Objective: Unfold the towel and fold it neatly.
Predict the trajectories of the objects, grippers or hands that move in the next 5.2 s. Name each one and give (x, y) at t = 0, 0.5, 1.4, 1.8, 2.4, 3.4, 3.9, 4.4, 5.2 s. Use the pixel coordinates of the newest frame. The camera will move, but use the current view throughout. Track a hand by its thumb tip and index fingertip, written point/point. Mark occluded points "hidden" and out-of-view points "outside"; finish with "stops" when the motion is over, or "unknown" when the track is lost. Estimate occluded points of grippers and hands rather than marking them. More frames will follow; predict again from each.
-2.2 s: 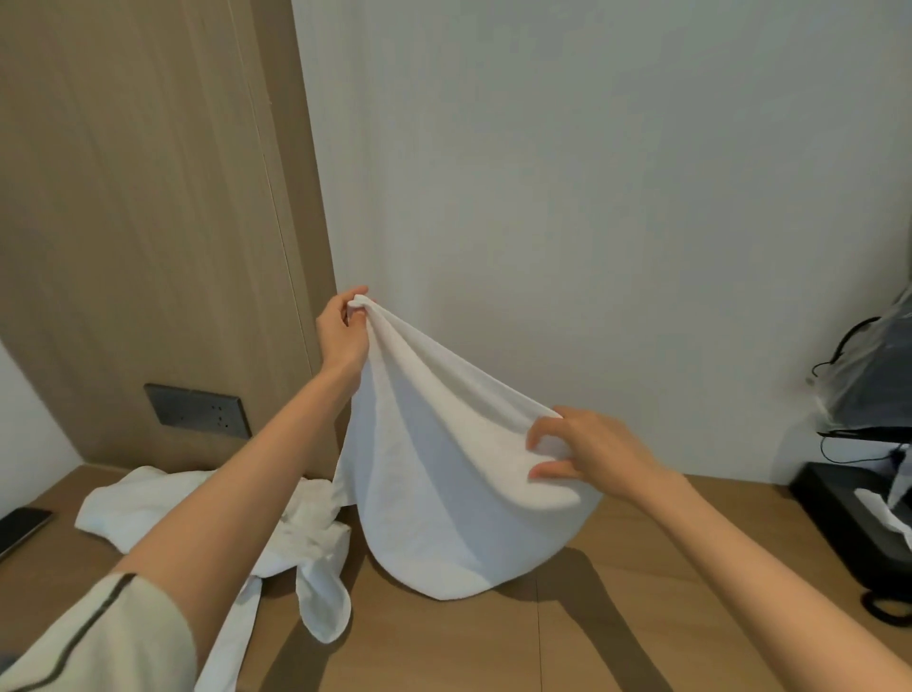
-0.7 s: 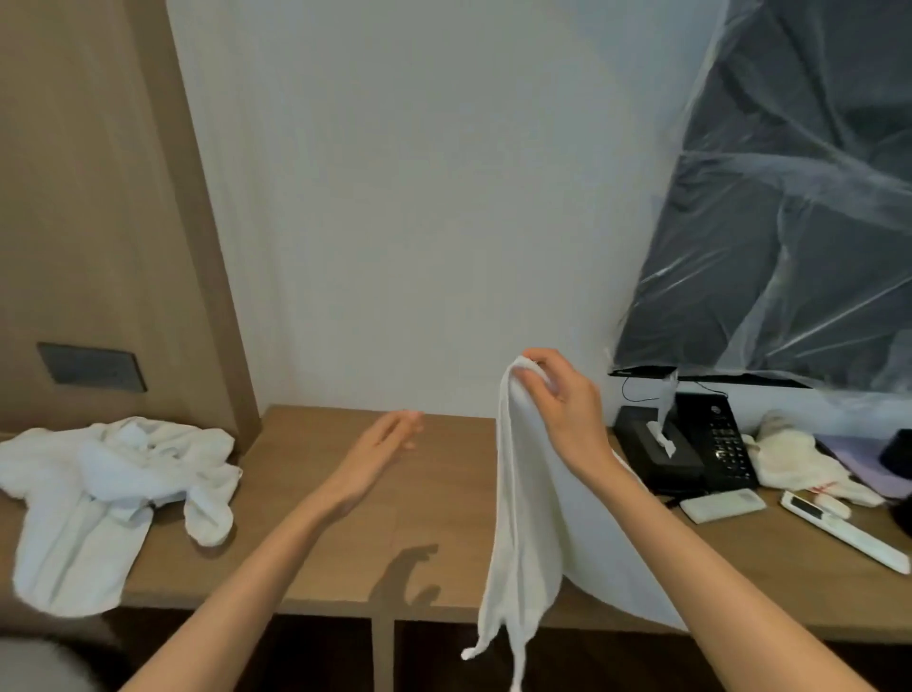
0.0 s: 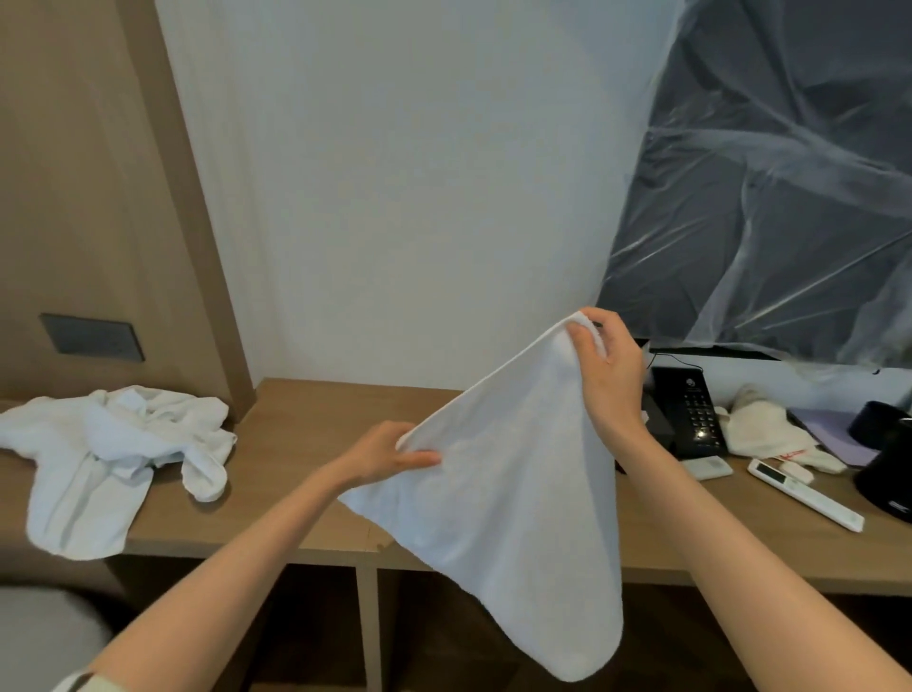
white towel: (513, 492) (452, 484) (392, 481) (400, 471) (403, 477) (385, 440) (363, 415) (360, 410) (472, 350)
left hand: (441, 457)/(432, 455) (333, 406)/(334, 414) (316, 383)/(325, 382) (337, 382)/(344, 380) (348, 413)/(340, 426) (351, 379)/(344, 382) (355, 344)/(350, 358) (370, 332)/(364, 345) (375, 369)/(361, 385)
right hand: (575, 322)/(572, 316) (595, 370)/(591, 367) (500, 391)/(499, 400) (489, 398)/(489, 399) (427, 419)/(421, 409) (366, 370)/(366, 364) (375, 337)/(375, 338) (381, 315)/(381, 322) (535, 258)/(529, 257)

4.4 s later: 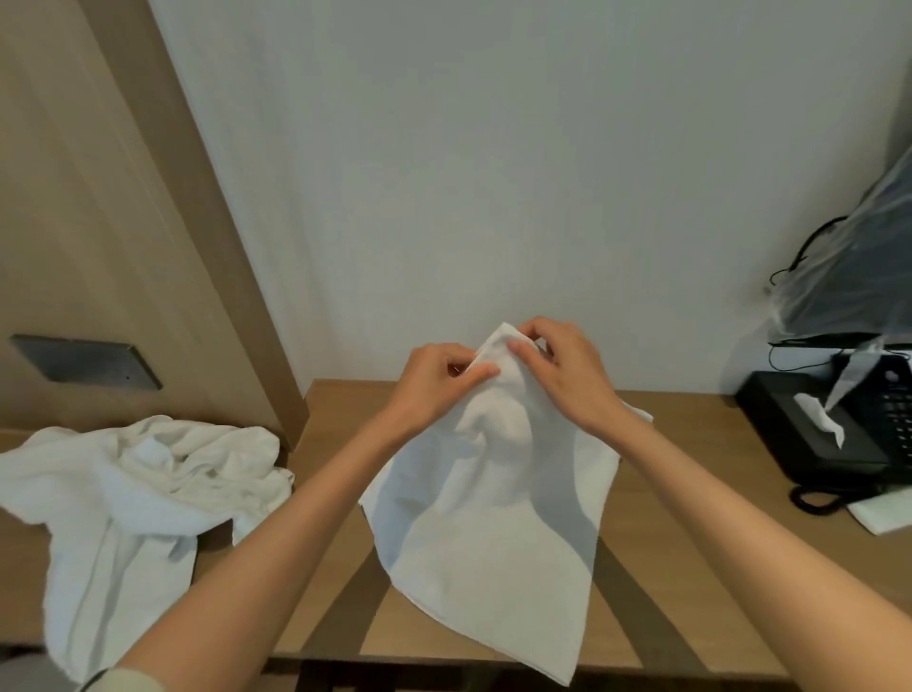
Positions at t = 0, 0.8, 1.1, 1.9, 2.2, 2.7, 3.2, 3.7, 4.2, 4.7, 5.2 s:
white towel: (496, 499) (701, 414) (704, 476) outside outside (522, 670) (525, 551) (526, 512) (519, 506) (521, 511) (525, 514)
left hand: (493, 364)/(483, 382) (509, 426)/(492, 456) (484, 355)/(484, 349) (216, 644)/(227, 589) (208, 688)/(220, 646) (334, 534)/(324, 522) (405, 429)/(399, 434) (429, 410)/(411, 405) (483, 444)/(479, 420) (486, 439)/(472, 414) (436, 473)/(420, 448)
right hand: (513, 337)/(512, 349) (870, 248)/(855, 245) outside outside/(910, 611) outside/(834, 680) (742, 580)/(725, 574) (630, 442)/(627, 447) (603, 417)/(608, 412) (532, 449)/(529, 423) (549, 447)/(548, 422) (590, 471)/(593, 446)

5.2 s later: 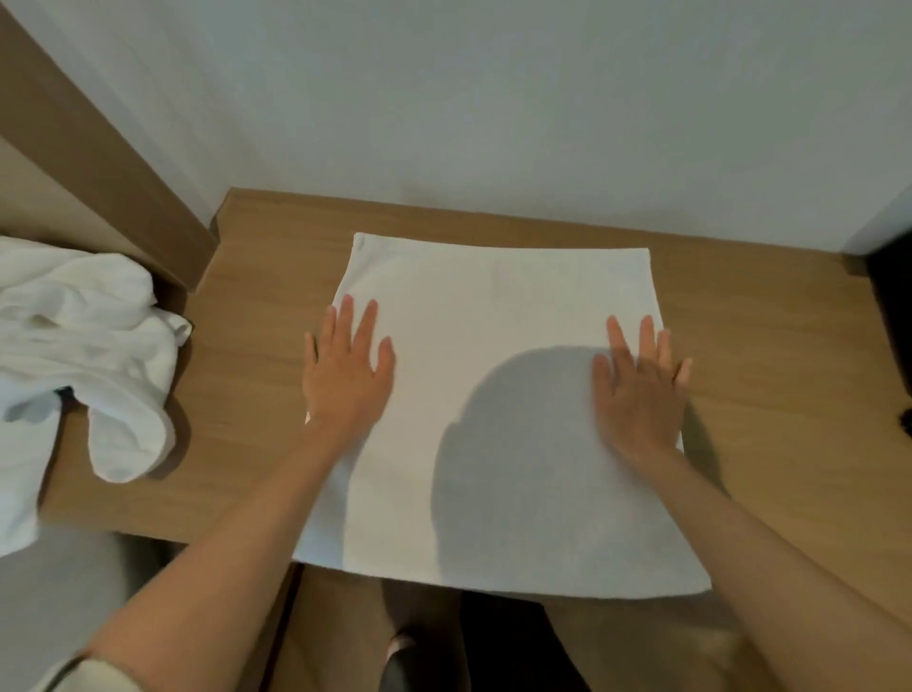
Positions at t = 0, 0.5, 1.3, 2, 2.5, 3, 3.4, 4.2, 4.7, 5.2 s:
white towel: (499, 407) (494, 420) (491, 418) (483, 364) (492, 466) (495, 447) (502, 419) (509, 433) stops
left hand: (380, 342)/(363, 303) (406, 447)/(399, 396) (327, 399)/(312, 376) (197, 284)/(205, 257) (137, 292)/(158, 293) (312, 378)/(329, 357) (328, 370)/(344, 366) (336, 415)/(327, 422) (353, 403)/(342, 371) (472, 403)/(473, 356)
right hand: (606, 359)/(619, 322) (581, 468)/(590, 419) (652, 428)/(665, 419) (789, 342)/(792, 307) (900, 392)/(870, 376) (676, 400)/(681, 386) (668, 381)/(678, 365) (692, 446)/(690, 467) (652, 441)/(654, 400) (526, 416)/(533, 367)

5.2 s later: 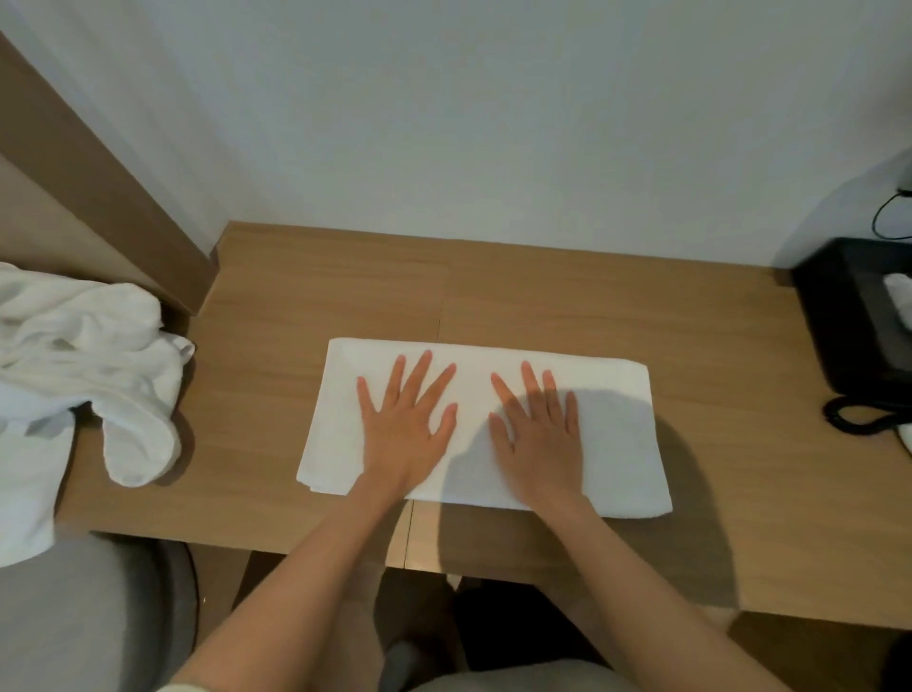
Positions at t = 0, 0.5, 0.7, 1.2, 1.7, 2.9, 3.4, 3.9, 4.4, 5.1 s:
white towel: (484, 425) (487, 427) (487, 427) (487, 428) (440, 483) outside outside hidden outside outside
left hand: (449, 405)/(449, 363) (372, 398)/(362, 361) (358, 412)/(348, 379) (366, 408)/(361, 372) (300, 456)/(302, 410) outside outside unknown
right hand: (497, 414)/(502, 371) (576, 422)/(589, 382) (598, 430)/(620, 401) (593, 426)/(610, 392) (582, 457)/(586, 424) outside outside outside outside outside

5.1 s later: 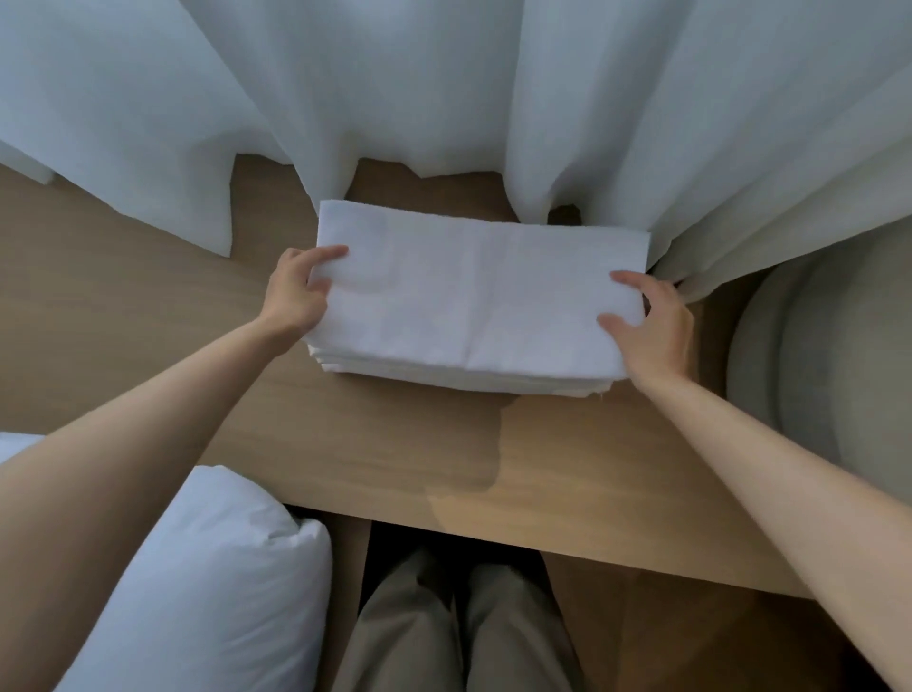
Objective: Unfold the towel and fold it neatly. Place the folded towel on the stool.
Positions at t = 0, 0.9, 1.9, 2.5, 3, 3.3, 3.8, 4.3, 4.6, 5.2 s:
left hand: (320, 275)/(343, 248) (384, 288)/(389, 246) (405, 296)/(392, 249) (404, 294)/(398, 255) (611, 499)/(634, 406) outside unknown
right hand: (605, 312)/(616, 274) (572, 321)/(583, 268) (542, 299)/(569, 258) (567, 342)/(577, 295) (840, 587)/(830, 508) outside unknown

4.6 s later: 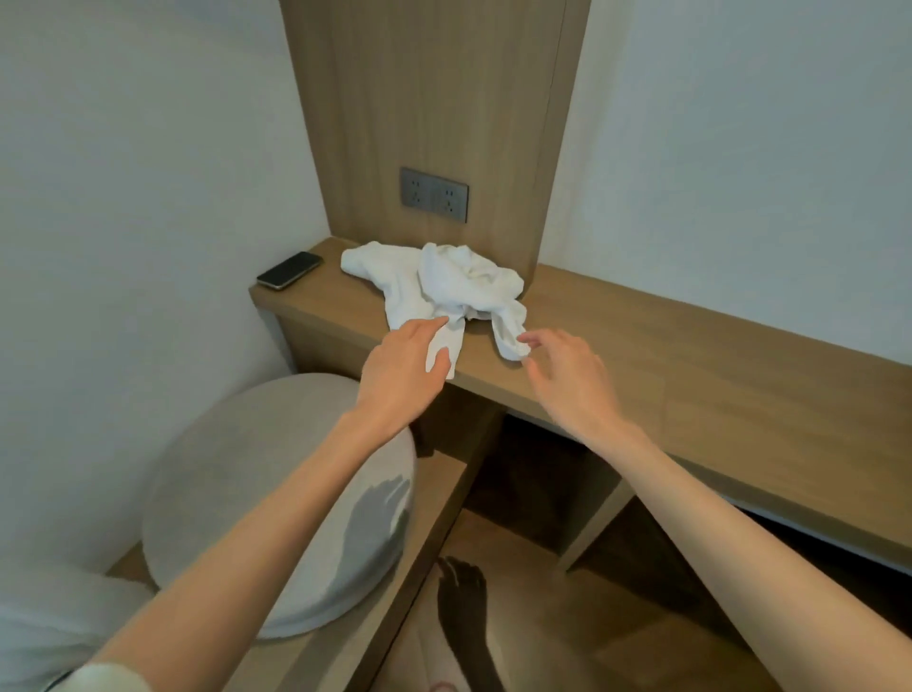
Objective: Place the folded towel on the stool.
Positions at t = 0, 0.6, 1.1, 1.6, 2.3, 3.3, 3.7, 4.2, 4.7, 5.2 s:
white towel: (473, 285) (473, 285) (473, 282) (488, 209) (636, 240) (796, 247) (749, 352) (748, 370) (748, 381) (753, 380)
left hand: (447, 345)/(444, 313) (446, 274)/(447, 254) (448, 284)/(453, 268) (450, 185)/(458, 182) (594, 179)/(590, 177) (675, 223)/(703, 215) (671, 372)/(687, 361) (713, 390)/(701, 369) (703, 403)/(689, 371) (605, 322)/(579, 311)
right hand: (525, 355)/(518, 336) (497, 293)/(495, 283) (494, 298)/(491, 293) (535, 184)/(525, 165) (686, 208)/(704, 203) outside (907, 403)/(884, 406) (818, 433)/(811, 408) (826, 460)/(849, 434) (714, 386)/(699, 369)

